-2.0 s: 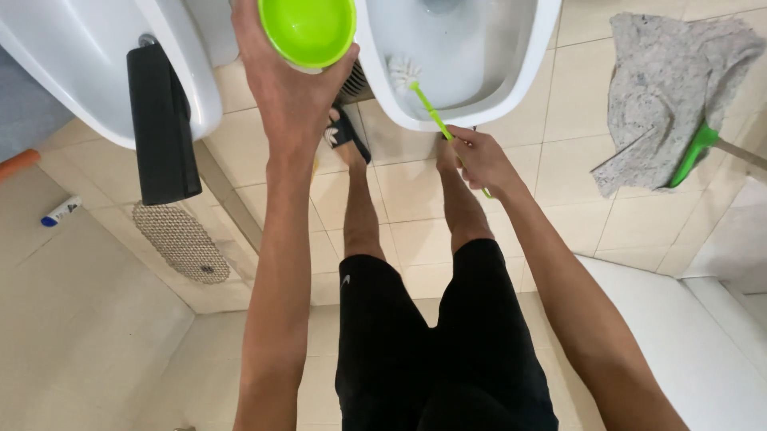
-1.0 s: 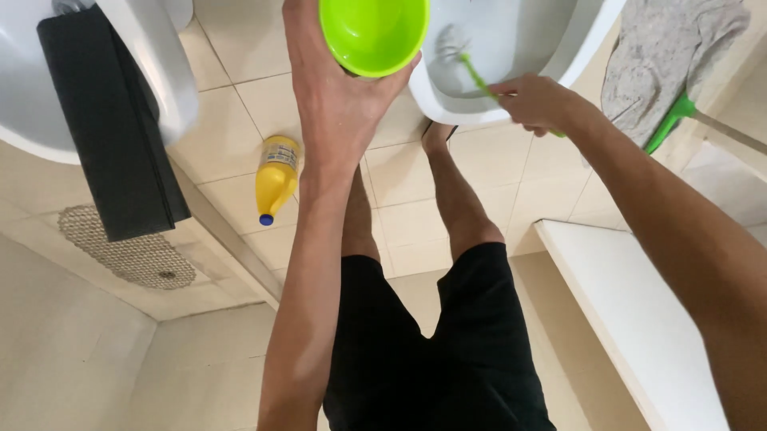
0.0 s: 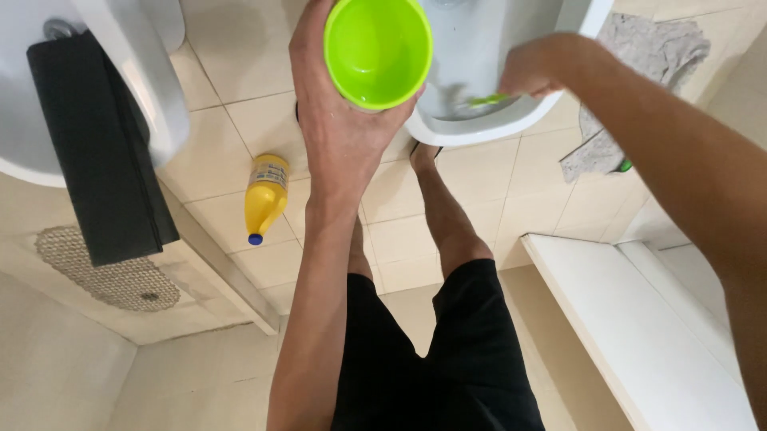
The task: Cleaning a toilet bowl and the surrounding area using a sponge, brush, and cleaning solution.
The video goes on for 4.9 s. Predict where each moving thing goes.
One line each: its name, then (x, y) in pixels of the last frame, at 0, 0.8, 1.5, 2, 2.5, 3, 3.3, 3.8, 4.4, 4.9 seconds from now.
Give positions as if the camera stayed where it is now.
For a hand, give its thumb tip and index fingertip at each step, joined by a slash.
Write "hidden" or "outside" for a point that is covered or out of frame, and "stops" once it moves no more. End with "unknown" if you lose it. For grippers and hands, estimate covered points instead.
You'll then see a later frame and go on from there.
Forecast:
green plastic brush holder cup: (378, 51) (379, 44) (394, 45) (397, 49) (398, 41) (412, 46) (406, 50) (395, 37) (406, 45) (413, 53)
green toilet brush with white bristles: (489, 99) (511, 99) (530, 80) (505, 101) (517, 90) outside outside (441, 13) (435, 27) (474, 77)
left hand: (424, 79)/(330, 9) (423, 75)/(333, 4) (435, 88)/(350, 14) (441, 74)/outside (440, 96)/(363, 4) (454, 94)/outside (449, 94)/outside (443, 91)/outside (445, 95)/outside (451, 95)/outside
right hand: (519, 89)/(513, 86) (522, 103)/(513, 97) (523, 94)/(511, 99) (500, 98)/(496, 104) (547, 24)/(533, 47) (449, 5)/(445, 23) (446, 17)/(437, 28) outside (440, 29)/(438, 14) (478, 104)/(473, 78)

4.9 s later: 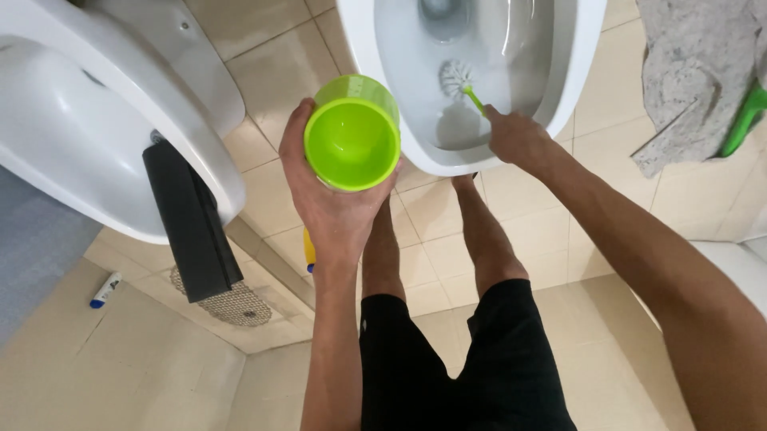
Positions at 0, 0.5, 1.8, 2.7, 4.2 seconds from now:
green plastic brush holder cup: (352, 136) (363, 138) (347, 123) (351, 137) (366, 185)
green toilet brush with white bristles: (477, 103) (474, 135) (489, 54) (499, 47) (403, 34)
left hand: (399, 158)/(303, 108) (412, 160)/(311, 108) (401, 157)/(295, 116) (403, 162)/(298, 118) (416, 204)/(315, 166)
right hand: (484, 129)/(477, 103) (493, 138)/(463, 123) (512, 121)/(502, 65) (513, 81)/(501, 68) (436, 59)/(425, 30)

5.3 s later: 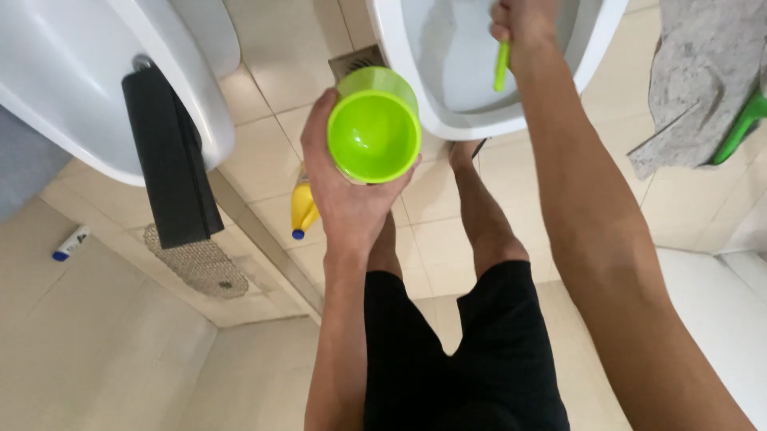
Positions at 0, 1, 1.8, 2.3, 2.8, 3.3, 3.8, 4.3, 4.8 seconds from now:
green plastic brush holder cup: (374, 129) (519, 48) outside (384, 39) (361, 65) (342, 64) (344, 90) (339, 97) (327, 96)
green toilet brush with white bristles: (502, 60) (575, 163) (578, 98) (466, 97) (477, 98) (488, 99) (519, 29) (502, 50) (454, 2)
left hand: (418, 158)/(329, 101) (493, 59)/(524, 7) (486, 32)/outside (432, 76)/(344, 3) (405, 106)/(312, 45) (399, 101)/(289, 45) (395, 120)/(287, 68) (392, 133)/(284, 78) (384, 138)/(273, 83)
right hand: outside (583, 166)/(567, 147) (585, 105)/(575, 76) (481, 112)/(466, 90) unknown

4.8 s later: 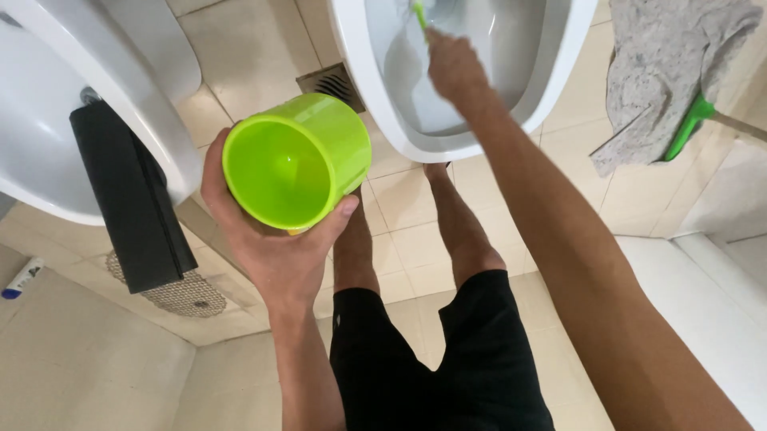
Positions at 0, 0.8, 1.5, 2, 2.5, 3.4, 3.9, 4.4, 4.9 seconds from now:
green plastic brush holder cup: (295, 164) (306, 161) (329, 175) (326, 192) (329, 193) (320, 194) (293, 163) (259, 87) (260, 87)
green toilet brush with white bristles: (423, 24) (451, 104) (485, 57) (448, 110) (473, 90) (469, 18) (471, 123) (493, 167) (271, 130)
left hand: (359, 202)/(234, 154) (372, 211)/(246, 162) (388, 198)/(276, 161) (390, 209)/(264, 165) (389, 217)/(263, 177) (378, 221)/(258, 191) (330, 179)/(241, 158) (276, 97)/(229, 90) (272, 202)/(237, 196)
right hand: (456, 55)/(454, 42) (432, 54)/(430, 58) outside/(499, 10) (468, 114)/(453, 84) (478, 113)/(473, 94) outside (477, 129)/(466, 111) (511, 240)/(509, 186) (272, 141)/(273, 133)

